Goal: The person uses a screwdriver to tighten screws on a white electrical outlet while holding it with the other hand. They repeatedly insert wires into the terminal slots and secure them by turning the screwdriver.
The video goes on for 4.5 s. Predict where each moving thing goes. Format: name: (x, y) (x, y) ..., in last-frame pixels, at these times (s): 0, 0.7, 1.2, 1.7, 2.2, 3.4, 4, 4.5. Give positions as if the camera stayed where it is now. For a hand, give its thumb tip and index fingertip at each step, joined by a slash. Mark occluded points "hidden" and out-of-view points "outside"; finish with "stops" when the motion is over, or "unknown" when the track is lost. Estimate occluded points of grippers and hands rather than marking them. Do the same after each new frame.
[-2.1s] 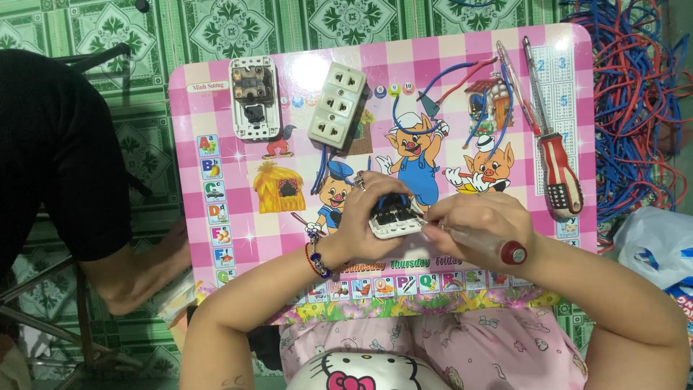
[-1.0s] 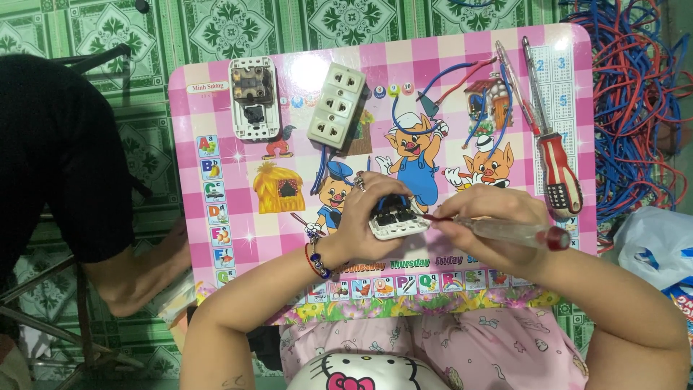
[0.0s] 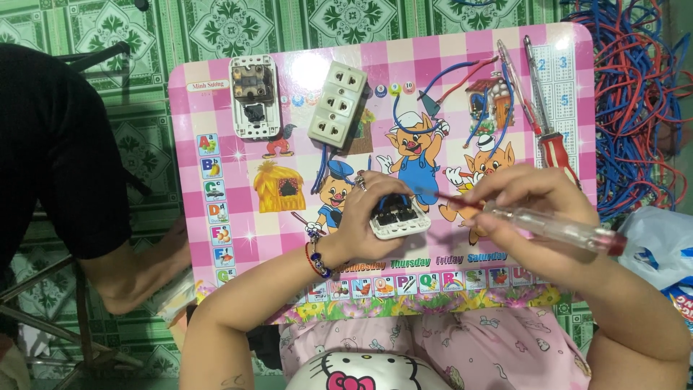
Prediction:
clear-handled screwdriver with red cap: (520, 219) (499, 239) (496, 241) (491, 243) (482, 245) (454, 224) (449, 237) (444, 234)
right hand: (484, 226)/(510, 197) (463, 247)/(476, 237) (461, 248)/(471, 237) (456, 245)/(467, 237) (447, 245)/(457, 239) (420, 224)/(427, 214) (453, 251)/(473, 259) (445, 246)/(456, 258)

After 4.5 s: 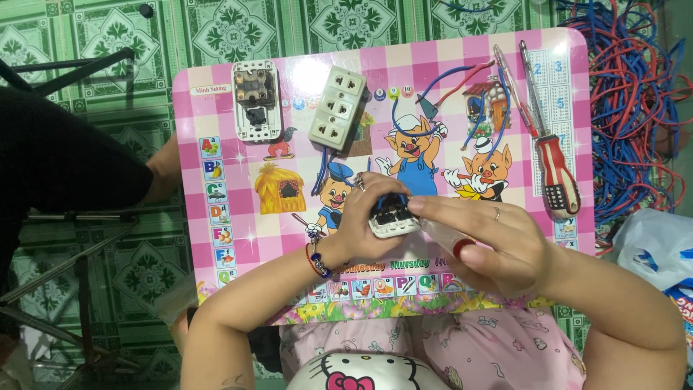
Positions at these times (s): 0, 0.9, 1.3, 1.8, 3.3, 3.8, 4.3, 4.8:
right hand: (443, 244)/(453, 255) (456, 269)/(442, 226) (438, 260)/(460, 269) (466, 266)/(445, 222) (454, 244)/(469, 249) (447, 261)/(470, 244) (444, 254)/(476, 250) (451, 255)/(461, 262)

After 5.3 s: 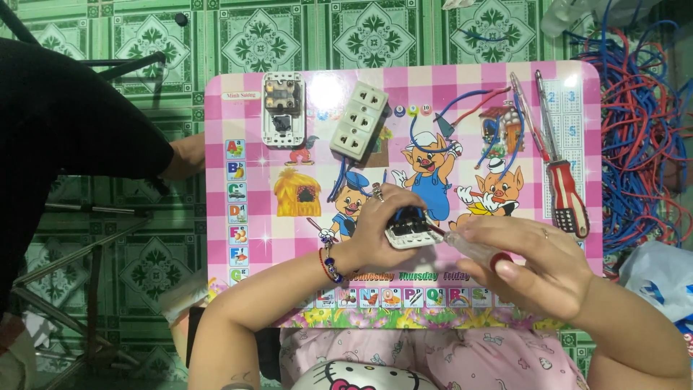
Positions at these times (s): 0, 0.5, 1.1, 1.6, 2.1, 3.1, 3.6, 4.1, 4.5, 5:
white electrical outlet with black terminals and blue wiring: (412, 229) (411, 235) (407, 225) (401, 220) (400, 221) (419, 219) (420, 223) stops
clear-handled screwdriver with red cap: (468, 246) (463, 247) (465, 245) (452, 232) (449, 232) hidden hidden hidden hidden hidden
short blue jumper wire: hidden (386, 177) (386, 177) (386, 177) (386, 177) (386, 177) (378, 181) (370, 184) (364, 187) hidden
left hand: (420, 246)/(421, 206) (425, 246)/(426, 211) (419, 239)/(421, 203) (413, 236)/(413, 195) (410, 238)/(411, 197) (428, 240)/(443, 224) (431, 266)/(436, 231) (440, 258)/(447, 219) (372, 179)/(379, 164) (355, 235)/(367, 208)
right hand: (462, 269)/(491, 264) (455, 267)/(483, 269) (461, 267)/(484, 267) (459, 256)/(477, 253) (436, 248)/(470, 246) (558, 172)/(564, 142) (612, 135)/(630, 147) (632, 128)/(639, 142) (627, 122)/(634, 135) (631, 110)/(639, 126)

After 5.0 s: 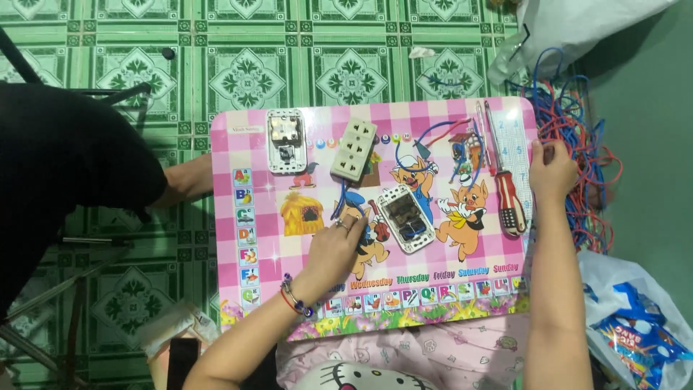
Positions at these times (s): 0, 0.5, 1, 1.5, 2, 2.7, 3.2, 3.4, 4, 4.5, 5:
white electrical outlet with black terminals and blue wiring: (405, 218) (405, 218) (405, 218) (405, 218) (405, 218) (405, 218) (405, 218) (394, 229) (414, 228) (410, 224) (407, 225)
clear-handled screwdriver with red cap: hidden hidden hidden hidden hidden hidden hidden hidden (458, 213) (445, 220) (445, 221)
short blue jumper wire: hidden hidden hidden (363, 242) (379, 247) (416, 245) (406, 269) (408, 258) (416, 224) (406, 228) (398, 233)
left hand: (351, 239)/(362, 215) (359, 239)/(364, 217) (360, 248)/(368, 229) (370, 241)/(369, 238) (380, 247)/(384, 245) (409, 247)/(411, 248) (398, 255)/(391, 244) (419, 272)/(386, 230) (418, 261)/(402, 226) (407, 256)/(397, 232) (405, 257)/(393, 237)
right hand: (538, 142)/(543, 152) (539, 144)/(546, 156) (539, 156)/(539, 167) (525, 162)/(521, 175) (528, 161)/(524, 176) (442, 241)/(438, 238) (423, 269)/(420, 257) (429, 250)/(428, 246) (429, 215)/(426, 211) (417, 212)/(414, 210) (413, 218)/(405, 221)

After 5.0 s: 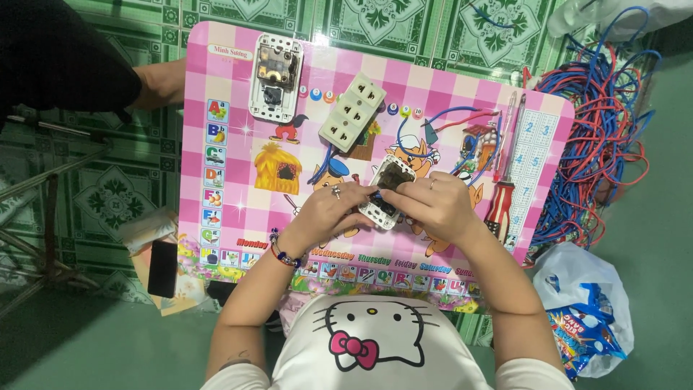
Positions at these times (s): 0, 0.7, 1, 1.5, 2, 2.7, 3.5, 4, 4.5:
white electrical outlet with black terminals and blue wiring: (388, 193) (390, 193) (390, 191) (390, 190) (392, 190) (392, 190) (393, 198) (387, 214) (388, 216)
short blue jumper wire: (377, 194) (387, 193) (388, 194) (391, 193) (390, 194) (391, 193) (393, 194) (391, 201) (394, 202)
left hand: (374, 224)/(368, 200) (377, 224)/(369, 201) (381, 227)/(372, 204) (383, 224)/(372, 204) (383, 222)/(375, 204) (384, 222)/(375, 204) (386, 224)/(375, 209) (388, 243)/(380, 205) (390, 245)/(395, 196)
right hand: (392, 197)/(385, 192) (399, 191)/(398, 189) (399, 191)/(399, 189) (404, 190)/(405, 187) (402, 190)/(399, 188) (404, 191)/(403, 189) (405, 196)/(404, 191) (400, 204)/(402, 197) (396, 202)/(400, 198)

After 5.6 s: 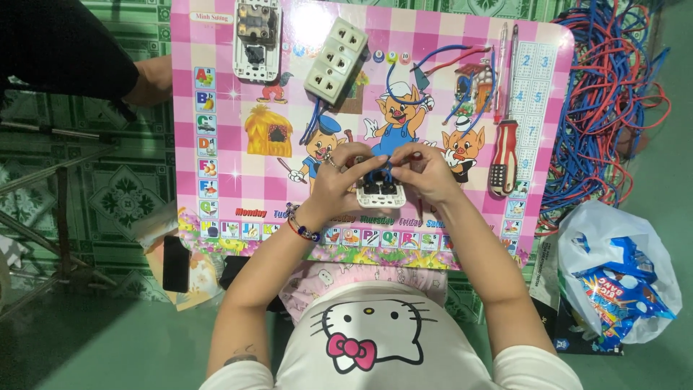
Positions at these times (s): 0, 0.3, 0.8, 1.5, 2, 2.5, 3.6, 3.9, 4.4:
white electrical outlet with black terminals and blue wiring: (380, 184) (378, 187) (371, 184) (369, 185) (368, 174) (365, 172) (369, 166) stops
clear-handled screwdriver with red cap: (417, 188) (412, 193) (406, 191) (413, 190) (430, 169) (437, 161) (403, 154) stops
short blue jumper wire: (386, 170) (385, 170) (382, 171) (378, 173) (369, 155) (365, 154) (371, 151) (367, 148) (366, 144)
left hand: (391, 205)/(386, 157) (388, 210)/(384, 161) (382, 208)/(380, 156) (378, 196)/(376, 157) (378, 208)/(369, 143) (377, 208)/(372, 137) (380, 189)/(376, 135) (380, 179)/(374, 128) (378, 177)/(371, 127)
right hand: (392, 169)/(395, 158) (389, 175)/(389, 156) (391, 172)/(392, 157) (391, 179)/(396, 166) (424, 127)/(419, 116) (457, 104)/(450, 101) (430, 139)/(428, 135) (470, 95)/(475, 83) (447, 116)/(444, 110)

